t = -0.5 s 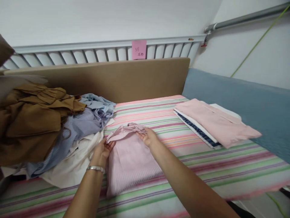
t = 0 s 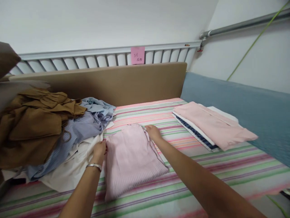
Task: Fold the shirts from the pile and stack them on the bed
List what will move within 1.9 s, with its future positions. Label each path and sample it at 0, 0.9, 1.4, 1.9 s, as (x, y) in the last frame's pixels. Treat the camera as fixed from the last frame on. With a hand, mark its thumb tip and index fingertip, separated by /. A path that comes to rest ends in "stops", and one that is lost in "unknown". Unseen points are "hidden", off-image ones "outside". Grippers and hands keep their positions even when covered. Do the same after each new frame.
left hand: (107, 139)/(108, 143) (111, 142)/(105, 137) (117, 150)/(114, 143) (120, 152)/(116, 144)
right hand: (146, 127)/(143, 128) (145, 126)/(144, 126) (141, 133)/(143, 136) (146, 131)/(145, 132)

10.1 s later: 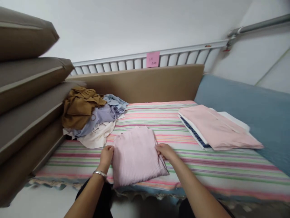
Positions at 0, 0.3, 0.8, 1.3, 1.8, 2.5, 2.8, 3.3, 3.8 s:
pale pink ribbed shirt: (137, 156) (136, 156) (137, 156) (137, 156) (137, 156) (140, 156) (141, 157) (143, 156) (139, 152)
left hand: (112, 146)/(113, 148) (114, 143)/(114, 147) (114, 144)/(114, 147) (115, 145)/(113, 147) (115, 145)/(114, 147) (153, 129)/(154, 128) (154, 128)/(152, 129) (152, 125)/(151, 124) (151, 129)/(152, 127)
right hand: (156, 148)/(156, 149) (156, 148)/(156, 148) (155, 146)/(156, 149) (156, 155)/(160, 156) (156, 159)/(155, 156) (161, 165)/(161, 163) (160, 167)/(160, 164) (164, 168)/(166, 170) (166, 169)/(167, 172)

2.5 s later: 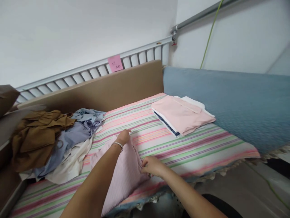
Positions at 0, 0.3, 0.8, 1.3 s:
right hand: (143, 172)/(142, 170) (142, 174)/(142, 171) (145, 173)/(147, 175) (148, 174)/(148, 177)

